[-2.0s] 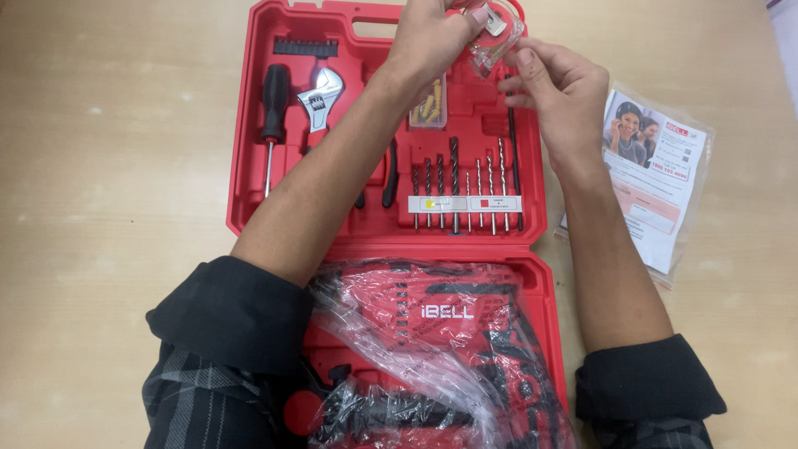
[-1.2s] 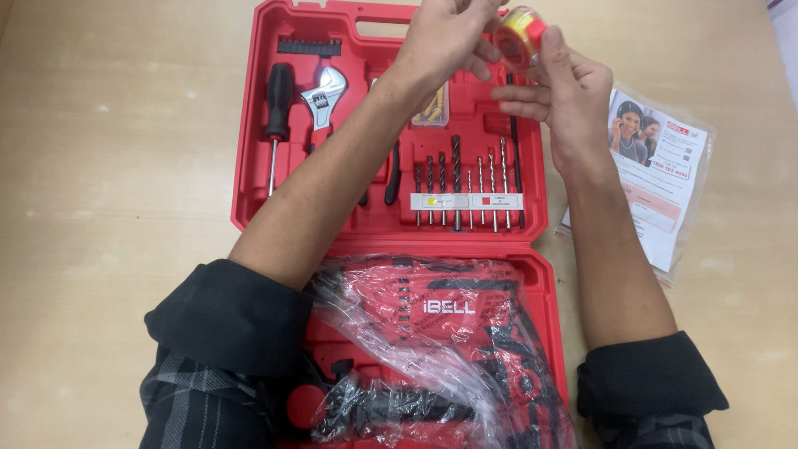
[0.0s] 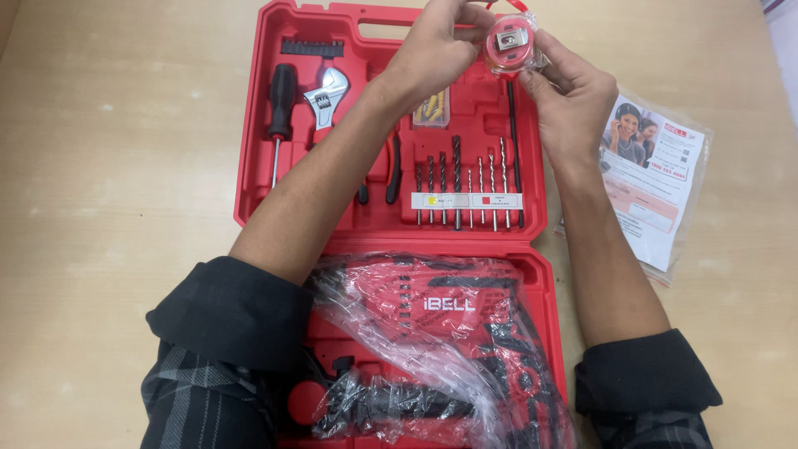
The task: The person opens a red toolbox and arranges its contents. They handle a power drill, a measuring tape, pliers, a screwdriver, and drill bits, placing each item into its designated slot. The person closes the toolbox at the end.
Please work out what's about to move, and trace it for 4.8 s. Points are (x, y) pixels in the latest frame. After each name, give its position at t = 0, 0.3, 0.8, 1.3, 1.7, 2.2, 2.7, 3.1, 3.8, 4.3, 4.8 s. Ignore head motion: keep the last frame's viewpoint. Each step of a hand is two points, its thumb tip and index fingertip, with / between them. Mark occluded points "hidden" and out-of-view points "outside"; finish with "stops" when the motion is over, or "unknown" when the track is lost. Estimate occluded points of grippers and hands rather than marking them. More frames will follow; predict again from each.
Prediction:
small clear and red measuring tape: (510, 42) (508, 42) (504, 42) (488, 51) (483, 52) (489, 63) (485, 61) (485, 58) (480, 53) (480, 49) (504, 23)
left hand: (469, 47)/(488, 10) (479, 46)/(484, 13) (463, 49)/(482, 9) (442, 56)/(465, 2) (470, 51)/(464, 29) (465, 75)/(478, 51) (458, 70)/(474, 42) (462, 70)/(474, 26) (472, 44)/(472, 28) (458, 51)/(467, 22) (470, 11)/(477, 21)
right hand: (523, 73)/(540, 32) (524, 63)/(542, 29) (522, 63)/(532, 38) (506, 46)/(503, 21) (498, 60)/(494, 47) (506, 84)/(505, 56) (505, 73)/(500, 49) (501, 76)/(502, 41) (505, 67)/(507, 60) (499, 70)/(502, 39) (496, 43)/(505, 2)

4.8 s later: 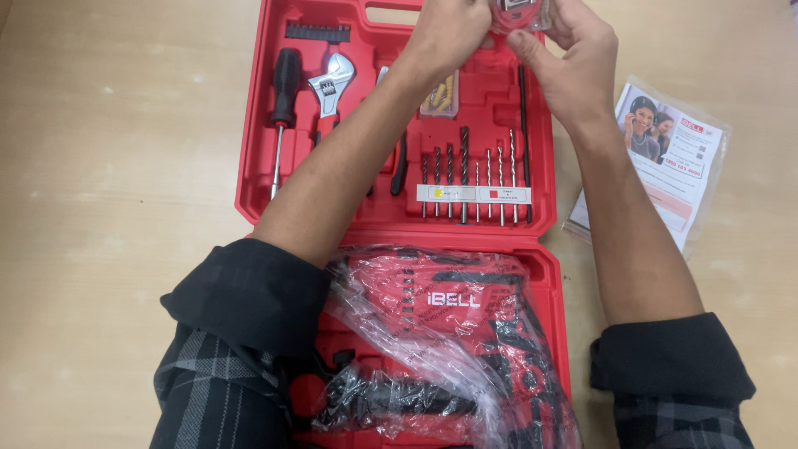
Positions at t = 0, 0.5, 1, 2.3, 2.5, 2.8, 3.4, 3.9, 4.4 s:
small clear and red measuring tape: (520, 12) (498, 38) (497, 52) (497, 46) (498, 48) (495, 49) stops
left hand: outside/(491, 10) (476, 46)/(486, 1) (486, 58)/(481, 37) (476, 65)/(481, 29) (473, 64)/(480, 39) (473, 64)/(478, 49) (477, 66)/(473, 44) (475, 60)/(474, 47) (468, 64)/(479, 32)
right hand: (512, 34)/outside (519, 63)/(518, 5) (518, 61)/(503, 39) (518, 69)/(520, 63) (519, 68)/(516, 66) (520, 73)/(512, 65) (524, 75)/(515, 51) (523, 75)/(512, 69) (543, 73)/(514, 67)

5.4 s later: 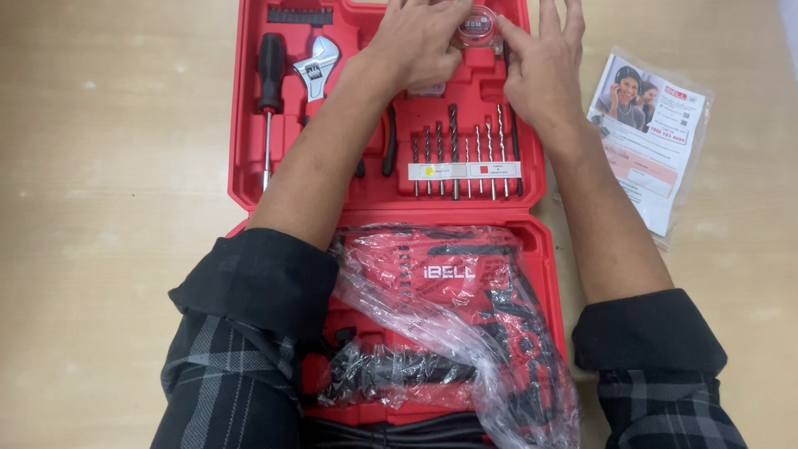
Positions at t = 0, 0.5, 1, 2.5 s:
left hand: (450, 43)/(465, 8) (456, 42)/(468, 9) (425, 24)/(433, 18) (447, 18)/(430, 27)

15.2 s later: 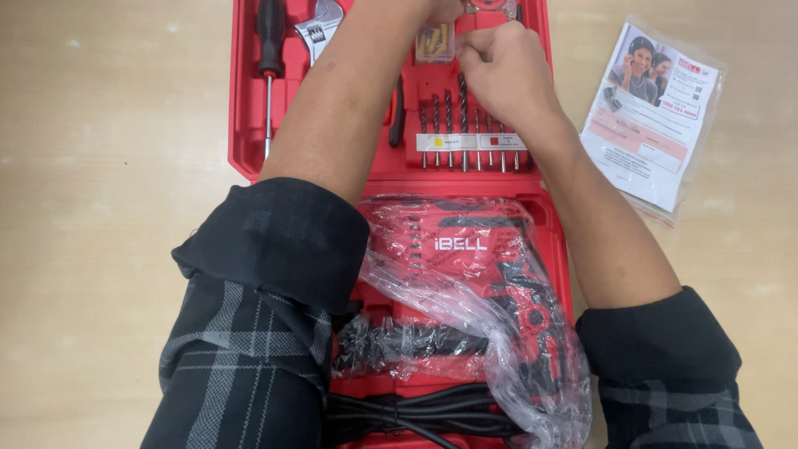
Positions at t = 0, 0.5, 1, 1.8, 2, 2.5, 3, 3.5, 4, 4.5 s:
right hand: (464, 52)/(460, 50) (478, 37)/(473, 29) (469, 40)/(464, 29) (471, 50)/(469, 40) (473, 52)/(473, 39) (472, 58)/(464, 32) (477, 62)/(469, 51) stops

